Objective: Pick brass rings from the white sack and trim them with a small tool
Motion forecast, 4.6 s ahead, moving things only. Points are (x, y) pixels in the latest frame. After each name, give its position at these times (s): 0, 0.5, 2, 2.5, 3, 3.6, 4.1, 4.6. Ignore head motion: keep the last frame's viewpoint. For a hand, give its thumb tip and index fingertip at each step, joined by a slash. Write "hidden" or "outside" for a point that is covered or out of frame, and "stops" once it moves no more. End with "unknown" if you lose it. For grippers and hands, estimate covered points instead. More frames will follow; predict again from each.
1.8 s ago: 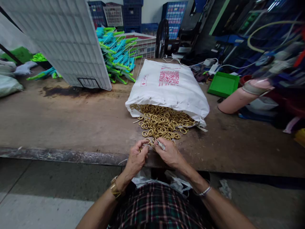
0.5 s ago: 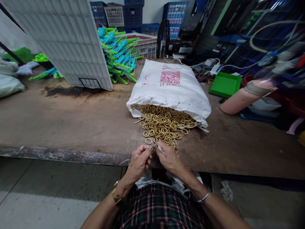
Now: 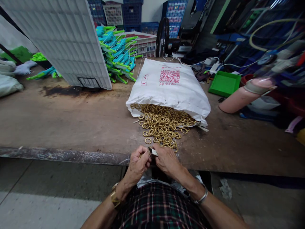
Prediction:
small trimming knife with white handle: (153, 151) (148, 142) (160, 143) (160, 146) (158, 145) (157, 145) (158, 148) (152, 152)
bunch of brass rings: (141, 156) (139, 164) (142, 153) (141, 151) (142, 153) hidden hidden hidden
brass ring: (148, 141) hidden (152, 149) (151, 148) (150, 147) (150, 147) (150, 147) (148, 151)
left hand: (150, 151)/(149, 158) (142, 151)/(143, 156) (151, 150)/(153, 152) (151, 147)/(150, 149) (150, 149)/(150, 154) (150, 148)/(150, 152) (150, 148)/(149, 153) (149, 151)/(148, 156)
right hand: (158, 154)/(153, 151) (151, 144)/(151, 141) (152, 145)/(152, 149) (153, 145)/(152, 149) (152, 143)/(153, 148) (151, 144)/(155, 151) (155, 147)/(153, 150) (157, 154)/(152, 153)

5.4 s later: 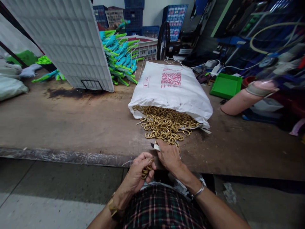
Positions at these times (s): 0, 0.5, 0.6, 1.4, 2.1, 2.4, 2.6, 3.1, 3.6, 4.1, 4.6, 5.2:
small trimming knife with white handle: (156, 147) (162, 146) (164, 144) (165, 144) (163, 144) (164, 144) (165, 143) (160, 146) (161, 146) (161, 146) (156, 151) (152, 152)
bunch of brass rings: (146, 170) (143, 166) (145, 164) hidden hidden (144, 153) (147, 157) (142, 152) hidden hidden hidden hidden
brass ring: hidden (157, 145) (156, 145) (155, 147) (153, 148) (154, 148) (155, 148) (152, 150) (153, 150) (153, 149) (151, 151) (148, 153)
left hand: (151, 157)/(152, 159) (149, 155)/(148, 158) (151, 151)/(150, 152) (153, 145)/(152, 149) (154, 145)/(152, 150) (151, 150)/(152, 145) (155, 155)/(159, 148) (152, 149)/(151, 152) (154, 149)/(153, 150) (153, 148)/(154, 153) (151, 148)/(151, 153) (149, 151)/(149, 159)
right hand: (159, 147)/(157, 146) (159, 145)/(158, 147) (158, 144)/(158, 148) (157, 144)/(160, 149) (156, 146)/(158, 153) (156, 146)/(158, 152) (156, 146)/(159, 151) (154, 148)/(154, 150) (153, 146)/(153, 151) (154, 145)/(156, 152) (157, 153)/(152, 153) (156, 153)/(152, 151)

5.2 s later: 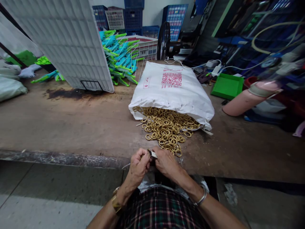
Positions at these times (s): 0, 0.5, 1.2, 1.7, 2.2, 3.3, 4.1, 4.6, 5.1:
small trimming knife with white handle: (153, 154) (148, 143) (151, 142) (170, 151) (179, 156) (181, 160) (189, 158) (175, 165) (177, 162)
brass ring: hidden hidden hidden hidden (168, 157) (173, 166) (177, 164) (175, 167) (183, 173)
left hand: (150, 153)/(150, 161) (151, 161)/(152, 170) (162, 182)/(160, 189) (164, 175)/(162, 175) (168, 189)/(169, 191) (177, 169)/(173, 173) (178, 166)/(176, 171) (177, 165)/(173, 172) (187, 177)/(182, 185)
right hand: (157, 155)/(153, 153) (152, 145)/(149, 139) (156, 144)/(151, 140) (163, 150)/(163, 153) (169, 157)/(171, 160) (173, 161)/(177, 169) (180, 158)/(179, 163) (179, 171)/(172, 168) (181, 167)/(174, 163)

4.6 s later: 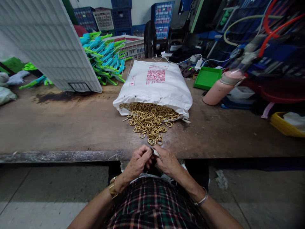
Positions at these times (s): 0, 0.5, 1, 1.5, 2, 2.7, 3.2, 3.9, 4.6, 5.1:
small trimming knife with white handle: (155, 152) (158, 150) (163, 140) (159, 148) (159, 145) (157, 148) (154, 150) (151, 144) (157, 144) (155, 144)
left hand: (152, 150)/(151, 156) (157, 157)/(155, 165) (150, 152)/(151, 150) (150, 145)/(150, 147) (152, 148)/(152, 153) (148, 147)/(147, 151) (149, 151)/(147, 158) (141, 148)/(143, 147) (147, 145)/(147, 149) (147, 145)/(146, 152)
right hand: (158, 156)/(152, 155) (162, 154)/(156, 151) (164, 141)/(163, 140) (156, 148)/(155, 147) (152, 143)/(155, 150) (154, 147)/(153, 151) (158, 153)/(154, 150) (155, 146)/(152, 144) (149, 145)/(152, 151) (149, 144)/(152, 150)

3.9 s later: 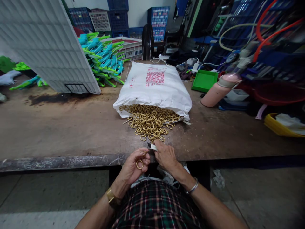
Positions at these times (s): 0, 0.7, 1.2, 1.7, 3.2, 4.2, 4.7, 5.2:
small trimming knife with white handle: (153, 147) (160, 147) (158, 147) (155, 153) (158, 144) (160, 145) (155, 147) (154, 147)
bunch of brass rings: (140, 164) hidden hidden hidden (137, 163) (139, 157) stops
brass ring: hidden hidden hidden hidden hidden (151, 153) (147, 148) (147, 150)
left hand: (144, 151)/(146, 150) (150, 149)/(150, 152) (151, 149)/(150, 156) (149, 149)/(148, 154) (143, 151)/(144, 148) (148, 152)/(151, 151) stops
right hand: (157, 149)/(154, 146) (152, 148)/(155, 154) (152, 147)/(155, 153) (154, 153)/(152, 155) (157, 145)/(159, 144) (152, 148)/(151, 147) (148, 147)/(149, 152) (148, 147)/(151, 153)

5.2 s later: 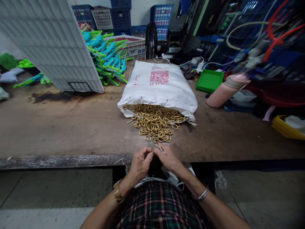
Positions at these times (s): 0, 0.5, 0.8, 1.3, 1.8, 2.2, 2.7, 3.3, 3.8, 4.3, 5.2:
small trimming knife with white handle: (160, 148) (160, 146) (160, 146) (159, 146) (158, 150) (154, 153) (151, 143) (148, 139) (153, 139) (160, 139) (158, 142)
bunch of brass rings: (144, 157) hidden hidden hidden hidden hidden (138, 165) (133, 159) (136, 155) hidden hidden
brass ring: (152, 150) (153, 151) (152, 151) (150, 149) (152, 149) (149, 152) (145, 152) hidden hidden hidden hidden
left hand: (154, 152)/(155, 156) (154, 151)/(154, 156) (152, 150)/(152, 155) (151, 149)/(151, 155) (151, 149)/(150, 155) (150, 150)/(149, 155) (142, 152)/(143, 158) (136, 148)/(137, 150) (139, 144)/(139, 146) (147, 141)/(146, 140) (151, 144)/(149, 149)
right hand: (153, 147)/(157, 153) (154, 147)/(155, 152) (153, 146)/(154, 152) (152, 146)/(152, 151) (155, 150)/(153, 153) (158, 156)/(152, 153) (155, 145)/(152, 142) (151, 141)/(151, 138) (154, 140)/(151, 138) (153, 139)/(153, 143) (151, 141)/(151, 146)

